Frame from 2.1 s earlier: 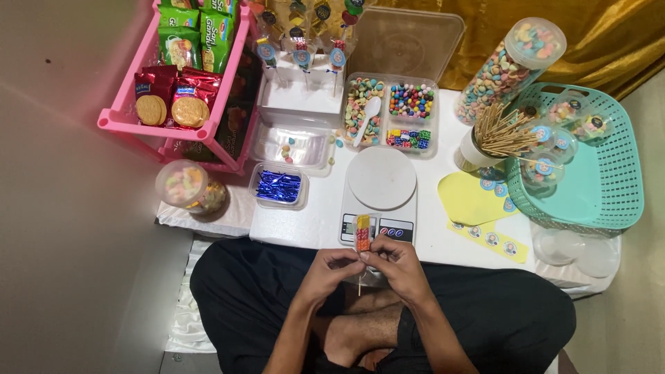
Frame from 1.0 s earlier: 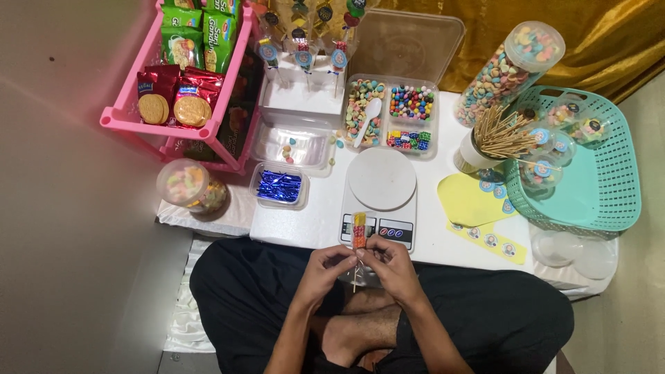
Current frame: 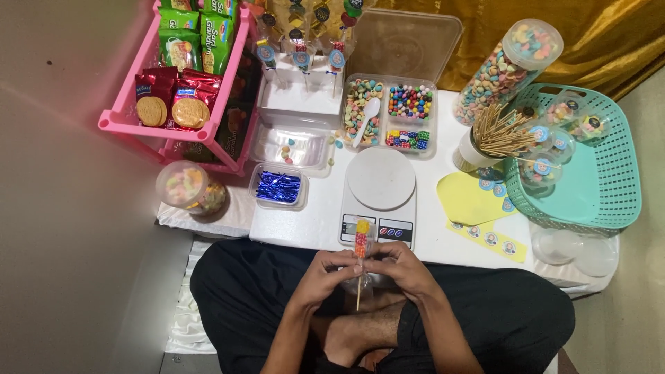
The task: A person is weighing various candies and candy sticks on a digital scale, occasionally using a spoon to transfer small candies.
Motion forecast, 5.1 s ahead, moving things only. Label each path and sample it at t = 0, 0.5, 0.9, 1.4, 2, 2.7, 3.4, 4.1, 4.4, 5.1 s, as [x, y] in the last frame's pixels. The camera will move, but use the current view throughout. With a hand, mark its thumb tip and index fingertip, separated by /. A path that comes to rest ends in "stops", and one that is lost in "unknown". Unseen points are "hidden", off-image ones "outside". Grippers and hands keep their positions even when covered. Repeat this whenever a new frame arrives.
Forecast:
candy skewer in clear wrapper: [361, 248] [361, 247] [360, 237] [372, 230] [377, 226] [385, 224] [378, 231] [390, 219] stops
left hand: [362, 271]/[368, 263] [360, 268]/[356, 266] [358, 259]/[355, 258] [350, 267]/[351, 245] [364, 259]/[363, 254] [375, 255]/[375, 250] [373, 246]/[372, 221] [395, 214]/[386, 199] [394, 212]/[384, 196] [391, 228]/[382, 204]
right hand: [364, 268]/[359, 262] [363, 262]/[360, 257] [358, 252]/[355, 251] [370, 245]/[362, 236] [376, 242]/[367, 236] [384, 239]/[376, 232] [371, 243]/[375, 250] [389, 230]/[388, 234] [390, 230]/[389, 233] [385, 234]/[384, 237]

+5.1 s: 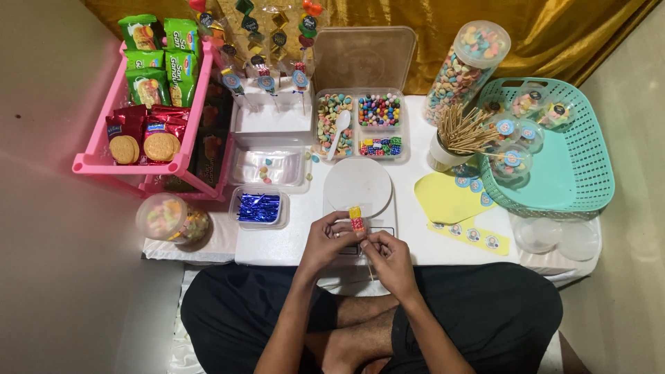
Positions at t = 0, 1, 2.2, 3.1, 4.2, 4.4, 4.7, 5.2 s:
blue metallic twist tie: hidden hidden [337, 233] [340, 243] [343, 241] [344, 241] [343, 244] [339, 247]
left hand: [364, 238]/[356, 215] [259, 203]/[258, 196] [339, 241]/[340, 234] [352, 246]/[353, 239] [353, 242]/[355, 243] [351, 241]/[355, 241] [356, 249]/[353, 243] [357, 251]/[351, 243]

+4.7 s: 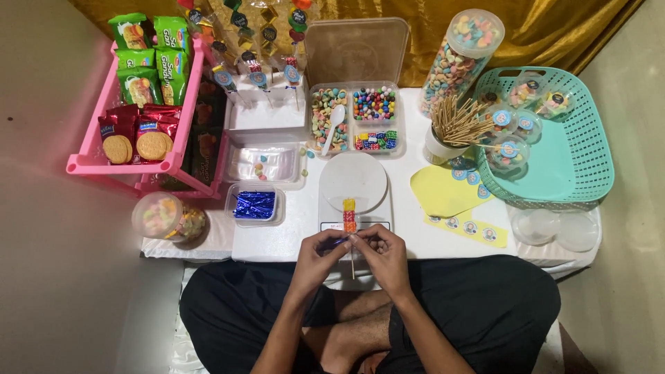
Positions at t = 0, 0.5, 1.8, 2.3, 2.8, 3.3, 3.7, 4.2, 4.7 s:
candy skewer in clear wrapper: [350, 225] [347, 226] [334, 222] [328, 221] [326, 220] [332, 222] [355, 230] [343, 228] [356, 235]
left hand: [354, 245]/[351, 239] [355, 247]/[349, 239] [339, 239]/[334, 232] [335, 238]/[329, 231] [332, 237]/[328, 231] [337, 239]/[332, 233] [348, 248]/[347, 246] [354, 250]/[352, 249] [355, 255]/[353, 252]
right hand: [350, 239]/[354, 237] [347, 240]/[348, 238] [354, 236]/[354, 236] [354, 235]/[354, 235] [354, 236]/[355, 235] [347, 241]/[347, 242] [338, 243]/[338, 242] [343, 240]/[345, 237] [346, 244]/[350, 240]

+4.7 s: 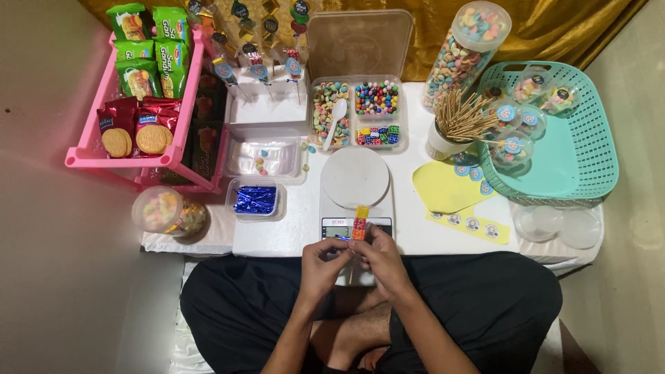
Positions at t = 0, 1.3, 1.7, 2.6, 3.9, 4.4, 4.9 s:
candy skewer in clear wrapper: [359, 233] [370, 258] [377, 267] [335, 228] [344, 228] [349, 232] [364, 240]
blue metallic twist tie: [344, 240] [356, 261] [365, 274] [336, 241] [341, 242] [345, 245] [348, 252]
left hand: [357, 252]/[355, 249] [363, 278]/[364, 272] [366, 286]/[365, 281] [338, 246]/[335, 243] [342, 248]/[340, 247] [349, 249]/[346, 247] [354, 266]/[353, 261]
right hand: [348, 242]/[353, 237] [350, 256]/[339, 250] [357, 267]/[357, 261] [345, 245]/[350, 248] [346, 242]/[337, 240] [343, 249]/[349, 249] [351, 247]/[349, 237]

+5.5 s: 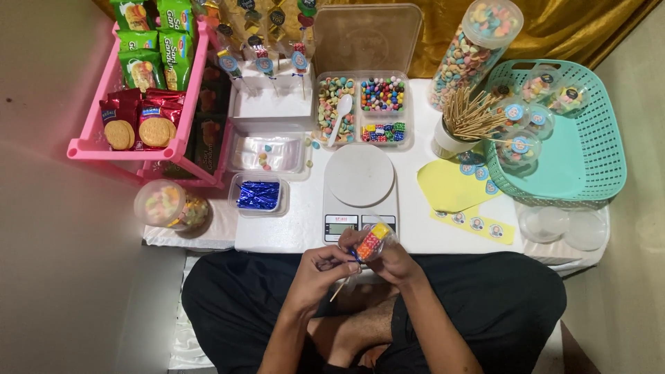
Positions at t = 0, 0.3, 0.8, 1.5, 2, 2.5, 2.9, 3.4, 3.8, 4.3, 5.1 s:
candy skewer in clear wrapper: [365, 250] [362, 250] [345, 231] [343, 223] [345, 223] [346, 224] [342, 227] [343, 231] [342, 230] [336, 235] [344, 228]
blue metallic twist tie: [355, 257] [356, 260] [341, 243] [342, 235] [344, 236] [344, 236] [343, 238] hidden hidden hidden [342, 241]
left hand: [356, 271]/[354, 265] [353, 270]/[353, 265] [340, 252]/[339, 248] [342, 244]/[341, 237] [344, 246]/[343, 239] [345, 247]/[345, 239] [344, 247]/[344, 239] [340, 241]/[341, 237] [340, 242]/[338, 241] [337, 239]/[340, 244] [338, 245]/[341, 239]
right hand: [364, 252]/[349, 242] [354, 261]/[349, 252] [346, 247]/[341, 237] [349, 246]/[345, 236] [350, 243]/[347, 241] [351, 242]/[349, 233] [348, 244]/[349, 237] [344, 244]/[347, 238] stops

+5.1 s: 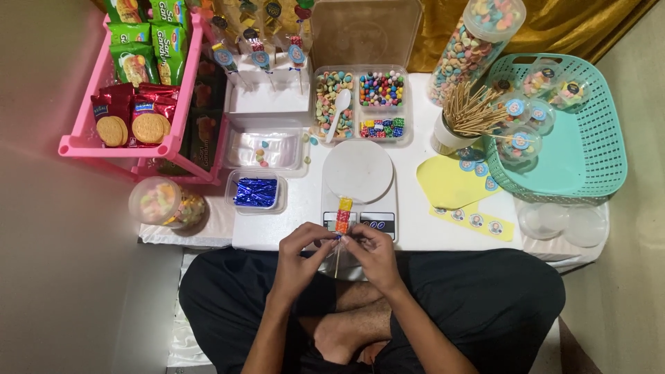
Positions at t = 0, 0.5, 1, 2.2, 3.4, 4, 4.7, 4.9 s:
left hand: [336, 242]/[338, 236] [331, 244]/[338, 240] [334, 240]/[339, 239] [328, 236]/[332, 231] [338, 241]/[336, 241] [343, 234]/[337, 218] [341, 220]/[337, 210] [338, 221]/[338, 213]

